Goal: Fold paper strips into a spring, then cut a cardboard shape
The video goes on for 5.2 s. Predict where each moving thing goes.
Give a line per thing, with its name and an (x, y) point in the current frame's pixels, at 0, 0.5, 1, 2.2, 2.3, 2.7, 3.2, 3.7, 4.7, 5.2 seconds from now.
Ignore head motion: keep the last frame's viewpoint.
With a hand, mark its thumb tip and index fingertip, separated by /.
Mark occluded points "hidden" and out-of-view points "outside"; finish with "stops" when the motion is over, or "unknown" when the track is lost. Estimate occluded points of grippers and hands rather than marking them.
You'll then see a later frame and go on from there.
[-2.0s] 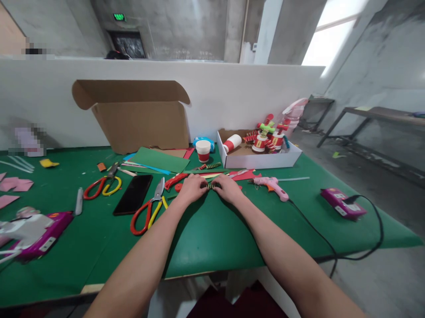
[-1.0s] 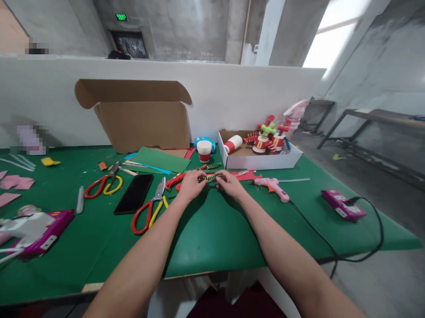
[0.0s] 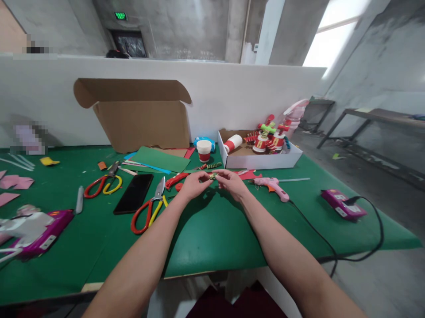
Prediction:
green and yellow paper spring: (212, 177) (213, 177) (215, 184) (212, 184) (212, 184) stops
pink hot glue gun: (272, 185) (272, 185) (272, 185) (272, 185) (272, 186) (270, 181) (260, 167) (244, 171) stops
left hand: (212, 180)/(211, 182) (217, 182)/(213, 183) (215, 177)/(215, 173) (214, 174)/(212, 174) (215, 174)/(213, 174) (215, 175)/(212, 175) (215, 175)/(213, 175) (217, 176)/(216, 175) stops
right hand: (213, 176)/(212, 172) (213, 177)/(215, 176) (212, 177)/(216, 176) (271, 176)/(272, 179) (278, 184)/(282, 188) (271, 188)/(272, 185) (258, 169)/(259, 174) (244, 180)/(244, 179) (243, 182)/(242, 178) (244, 181)/(244, 181)

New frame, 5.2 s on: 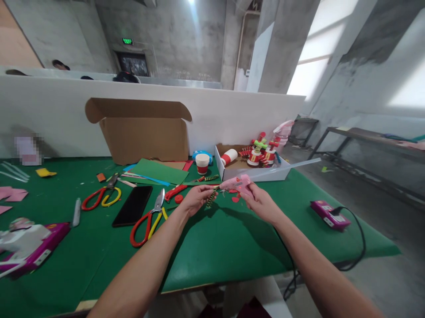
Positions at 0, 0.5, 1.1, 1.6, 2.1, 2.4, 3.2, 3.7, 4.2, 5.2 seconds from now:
pink hot glue gun: (239, 184) (239, 184) (239, 184) (239, 184) (239, 184) (239, 184) (238, 184) (239, 182) (251, 187) (262, 200)
left hand: (217, 190)/(215, 189) (217, 190)/(216, 189) (218, 191)/(216, 189) (218, 191)/(217, 189) (216, 189)/(215, 188) (217, 190)/(216, 188) (217, 191)/(217, 189) (217, 191)/(217, 189) (215, 188)/(215, 187) (211, 183)/(210, 183)
right hand: (239, 193)/(240, 193) (239, 193)/(239, 193) (239, 193)/(239, 192) (239, 192)/(238, 190) (240, 192)/(240, 191) (240, 192)/(242, 194) (240, 193)/(238, 187) (242, 191)/(242, 190) (251, 194)/(250, 193) (225, 173)/(223, 174)

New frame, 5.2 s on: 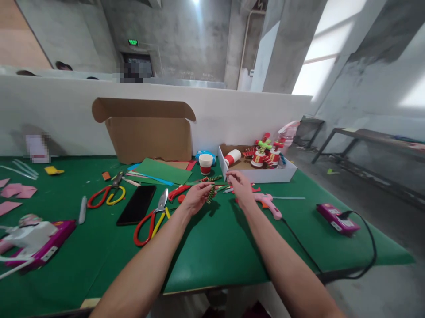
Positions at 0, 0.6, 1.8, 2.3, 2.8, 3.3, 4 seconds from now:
right hand: (229, 175)/(227, 175) (213, 184)/(213, 181) (217, 184)/(220, 182) (216, 184)/(218, 183) stops

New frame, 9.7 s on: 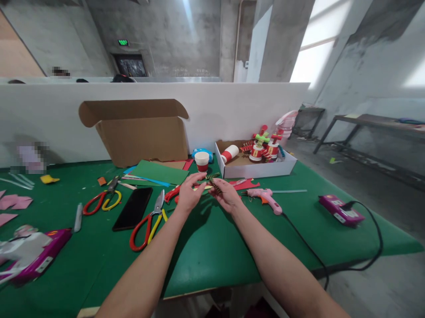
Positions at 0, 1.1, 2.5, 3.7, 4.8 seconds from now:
green and yellow paper spring: (214, 184) (191, 173) (202, 177) stops
left hand: (205, 182)/(208, 175) (188, 174)/(188, 173) (200, 179)/(201, 174) (205, 183)/(207, 183) (203, 191)/(204, 190)
right hand: (212, 179)/(213, 181) (194, 202)/(193, 206) (197, 197)/(196, 201) (207, 180)/(210, 183) (189, 220)/(191, 223)

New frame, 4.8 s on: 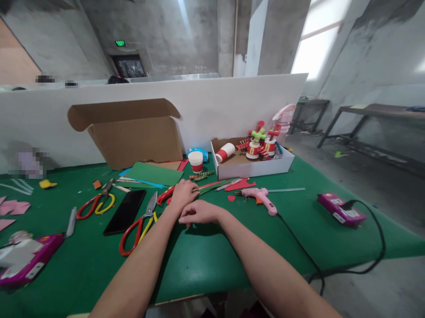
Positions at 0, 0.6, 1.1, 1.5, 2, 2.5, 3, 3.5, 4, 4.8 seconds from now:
green paper strip: (209, 189) (213, 174) (209, 162) (203, 164) (199, 186) (200, 194) (228, 167) (227, 169) (221, 173) (215, 170)
yellow paper strip: (209, 185) (205, 184) (207, 182) (219, 174) (213, 172) (208, 186) (229, 174) (229, 170) (223, 173) (217, 166)
left hand: (198, 191)/(199, 190) (191, 185)/(193, 187) (194, 181)/(192, 184) (197, 189)/(191, 189) (204, 195)/(196, 195) (206, 198)/(203, 200) (181, 170)/(182, 178) (195, 197)/(196, 199) (204, 185)/(201, 195) (204, 185)/(204, 189)
right hand: (179, 222)/(182, 225) (187, 201)/(188, 204) (206, 182)/(204, 184) (205, 176)/(205, 176) (205, 175)/(201, 178) (203, 179)/(203, 187) (225, 162)/(223, 167) (225, 163)/(224, 169) (219, 166)/(217, 173) (208, 176)/(203, 175)

